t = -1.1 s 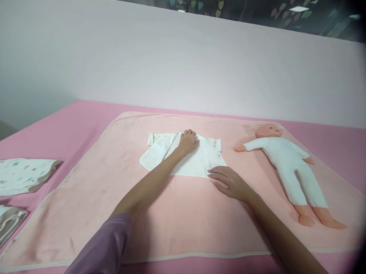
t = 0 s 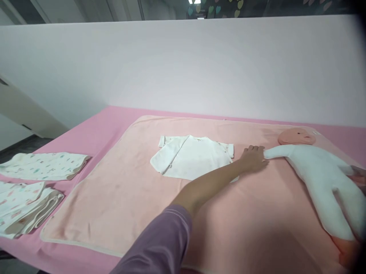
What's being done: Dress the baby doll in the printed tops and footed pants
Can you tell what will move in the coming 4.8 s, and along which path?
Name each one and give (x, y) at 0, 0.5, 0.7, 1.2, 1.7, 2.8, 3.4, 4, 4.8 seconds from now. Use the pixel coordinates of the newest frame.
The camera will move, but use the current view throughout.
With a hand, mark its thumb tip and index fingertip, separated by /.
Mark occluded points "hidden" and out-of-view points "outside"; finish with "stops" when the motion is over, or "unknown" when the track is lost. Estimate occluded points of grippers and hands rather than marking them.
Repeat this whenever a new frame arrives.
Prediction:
white printed baby top: (194, 157) (194, 157) (194, 157) (194, 157) (163, 167) (170, 160) (168, 159) (167, 155) (211, 170)
baby doll with white body: (318, 170) (288, 166) (235, 154) (194, 159) (190, 161) (188, 162) (195, 155) (188, 154) (184, 155)
left hand: (269, 162)/(265, 150) (243, 152)/(239, 147) (205, 145)/(202, 141) (167, 148)/(168, 141) (168, 161)/(165, 161) (173, 137)/(170, 141) (174, 135)/(172, 136) (176, 134)/(175, 135) (220, 142)/(212, 142)

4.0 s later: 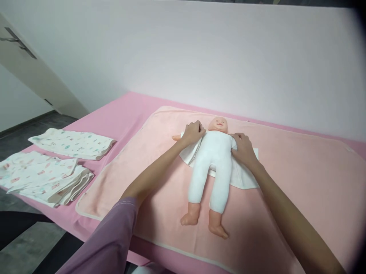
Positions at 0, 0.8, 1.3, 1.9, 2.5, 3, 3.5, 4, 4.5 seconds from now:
white printed baby top: (194, 150) (233, 171) (236, 162) (200, 141) (199, 148) (217, 151) (216, 155) stops
baby doll with white body: (216, 152) (209, 153) (210, 153) (214, 160) stops
left hand: (202, 129)/(200, 131) (249, 145)/(238, 143) (247, 148)/(236, 145) (228, 137)/(233, 136) (197, 144)/(195, 150) (197, 172)/(197, 164) (185, 172)/(185, 170) (184, 150)/(186, 141) (178, 141)/(186, 139)
right hand: (232, 149)/(229, 138) (232, 152)/(235, 149) (256, 144)/(256, 149) (231, 142)/(230, 145) (241, 154)/(243, 160) (224, 183)/(231, 169) (235, 190)/(238, 188) (236, 192)/(228, 172) (250, 158)/(244, 153)

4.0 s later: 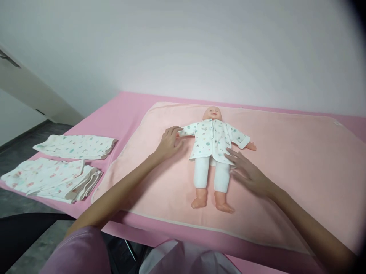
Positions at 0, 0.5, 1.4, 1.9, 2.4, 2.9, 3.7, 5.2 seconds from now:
white printed baby top: (212, 139) (212, 141) (212, 141) (213, 142) (214, 142) (213, 141) (214, 142) (189, 150)
left hand: (183, 141)/(184, 132) (177, 134)/(184, 131) (175, 125)/(177, 127) (185, 135)/(185, 126) (185, 136)/(184, 126) (191, 165)/(189, 153) (214, 160)/(207, 154) (112, 142)/(98, 151)
right hand: (232, 171)/(225, 155) (245, 142)/(239, 139) (247, 139)/(241, 134) (243, 141)/(239, 133) (245, 144)/(244, 134) (236, 170)/(235, 154) (216, 161)/(223, 162) outside

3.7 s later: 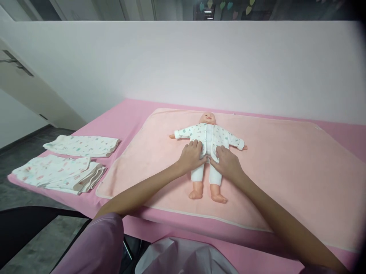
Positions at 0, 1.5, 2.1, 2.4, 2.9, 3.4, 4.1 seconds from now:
white printed baby top: (208, 140) (187, 147) stops
white baby pants with teal print: (82, 145) (78, 146) (221, 228) outside (242, 230) (240, 127) (232, 130)
left hand: (208, 155)/(202, 151) (118, 140)/(105, 148) (196, 272)/(200, 242) outside/(198, 273) outside/(226, 222) (233, 95)/(237, 82) (229, 97)/(230, 96)
right hand: (210, 156)/(216, 157) (223, 265)/(211, 250) (211, 247)/(211, 226) outside outside/(261, 236) (240, 131)/(255, 98) (252, 112)/(260, 98)

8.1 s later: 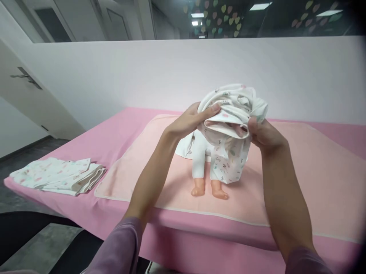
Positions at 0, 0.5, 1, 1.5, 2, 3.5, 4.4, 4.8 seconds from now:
white baby pants with teal print: (229, 126) (211, 168) (204, 185) (209, 176) (211, 173) (222, 177) (219, 172) (218, 169)
left hand: (224, 104)/(221, 116) (207, 168)/(206, 158) (196, 187)/(196, 191) (192, 174)/(189, 176) (222, 167)/(219, 166) (214, 173)/(218, 170) (212, 178)/(219, 171) (214, 173)/(221, 173)
right hand: (246, 120)/(228, 127) (215, 162)/(215, 164) (210, 185)/(209, 184) (210, 176)/(209, 172) (222, 172)/(215, 165) (226, 158)/(218, 157) (226, 157)/(218, 162) (229, 161)/(223, 167)

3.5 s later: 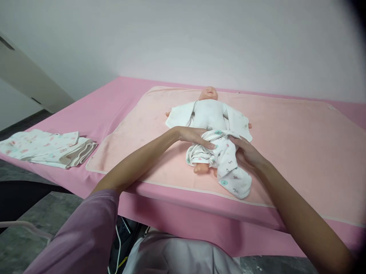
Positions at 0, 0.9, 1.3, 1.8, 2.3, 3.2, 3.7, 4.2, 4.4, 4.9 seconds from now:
white baby pants with teal print: (220, 158) (217, 152) (217, 149) (215, 146) (228, 173) (222, 156) (216, 149) (219, 156) (217, 159) (212, 153)
left hand: (212, 153)/(217, 150) (209, 158)/(218, 151) (212, 152)/(220, 153) (217, 152)/(221, 148) (222, 167)/(228, 159) (214, 158)/(218, 146) (219, 147)/(219, 143) (221, 160)/(211, 152) (224, 150)/(209, 154) (201, 132)/(194, 134)
right hand: (228, 137)/(218, 135) (228, 136)/(218, 142) (231, 140)/(222, 147) (221, 148)/(215, 137) (233, 176)/(237, 175) (229, 165)/(229, 157) (226, 150)/(221, 139) (236, 162)/(230, 156) (225, 139)/(230, 148) (221, 135)/(225, 136)

